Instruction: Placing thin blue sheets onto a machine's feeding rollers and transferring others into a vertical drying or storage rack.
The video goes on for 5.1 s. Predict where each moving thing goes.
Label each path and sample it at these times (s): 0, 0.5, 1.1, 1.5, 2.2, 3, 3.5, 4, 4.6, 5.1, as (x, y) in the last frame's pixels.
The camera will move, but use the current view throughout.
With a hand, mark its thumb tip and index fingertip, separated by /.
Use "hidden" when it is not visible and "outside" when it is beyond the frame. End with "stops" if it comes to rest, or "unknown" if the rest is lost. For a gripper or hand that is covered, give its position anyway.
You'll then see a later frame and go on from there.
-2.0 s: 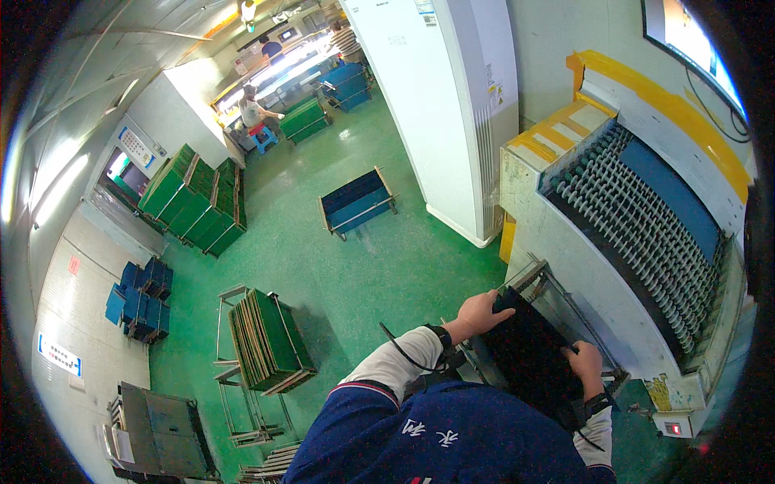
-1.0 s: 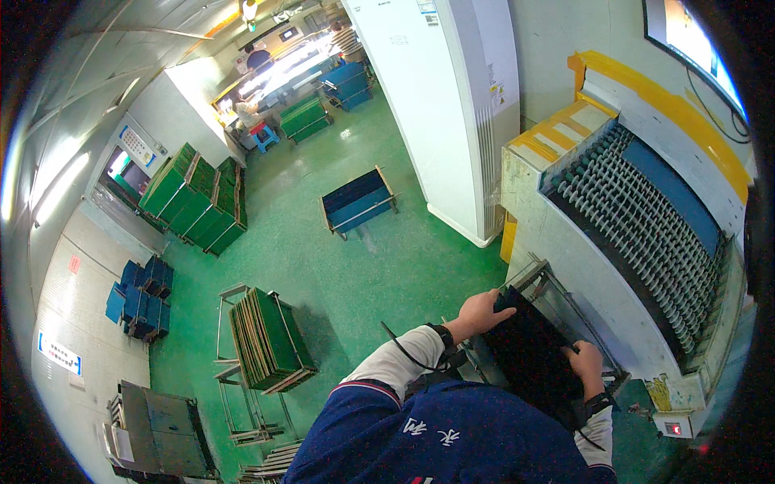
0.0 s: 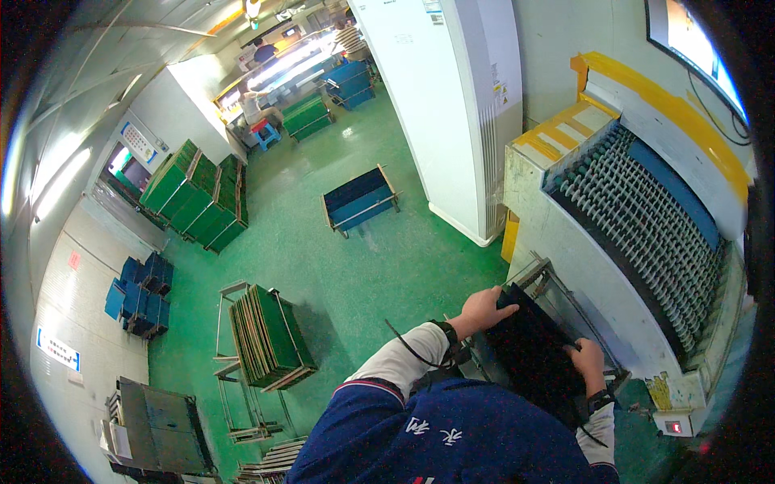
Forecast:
thin blue sheet: hidden hidden (566, 328) (642, 240) (673, 236) (674, 206) stops
right hand: (566, 349)/(577, 349) (567, 349)/(575, 348) (612, 329)/(623, 324) (697, 289)/(697, 287) (659, 283)/(657, 282) (654, 256)/(644, 255) (622, 278)/(613, 285) (561, 355)/(563, 354) (562, 351)/(567, 350) (562, 352)/(567, 348)

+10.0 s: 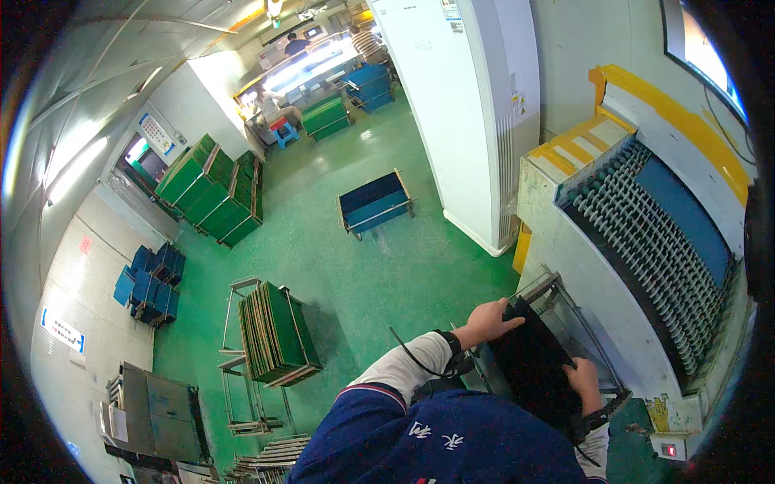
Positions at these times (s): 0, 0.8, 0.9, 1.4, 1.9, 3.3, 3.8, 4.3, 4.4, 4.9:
right hand: (564, 367)/(570, 364) (565, 367)/(572, 362) (566, 366)/(572, 361) (565, 367)/(571, 362) (566, 368)/(571, 363) (565, 367)/(571, 363) (566, 367)/(573, 362) (565, 367)/(572, 364) (564, 368)/(572, 366) (585, 364)/(595, 355)

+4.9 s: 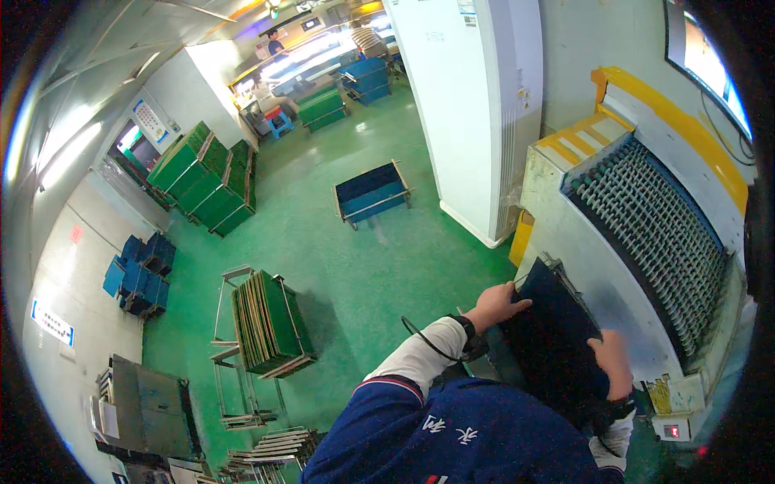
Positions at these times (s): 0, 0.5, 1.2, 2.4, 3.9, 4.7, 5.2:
thin blue sheet: (564, 327) (650, 256) (671, 238) (683, 191) stops
right hand: (589, 345)/(597, 337) (691, 311)/(697, 309) (657, 291)/(655, 289) (577, 310)/(572, 313) (553, 355)/(557, 352) stops

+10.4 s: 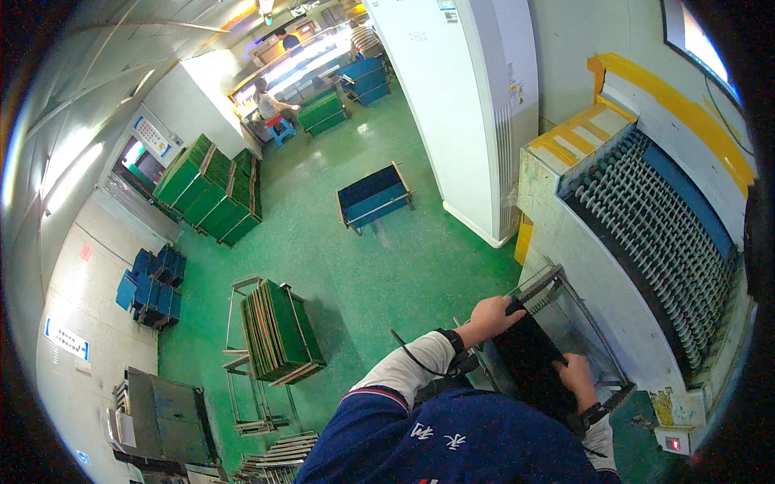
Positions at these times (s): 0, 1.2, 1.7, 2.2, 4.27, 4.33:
thin blue sheet: hidden (559, 341) (638, 285) (657, 247) (679, 229) (681, 230)
right hand: (555, 364)/(560, 361) (579, 358)/(588, 354) (684, 322)/(689, 311) (674, 301)/(672, 298) (662, 263)/(669, 253) (660, 264)/(666, 255)

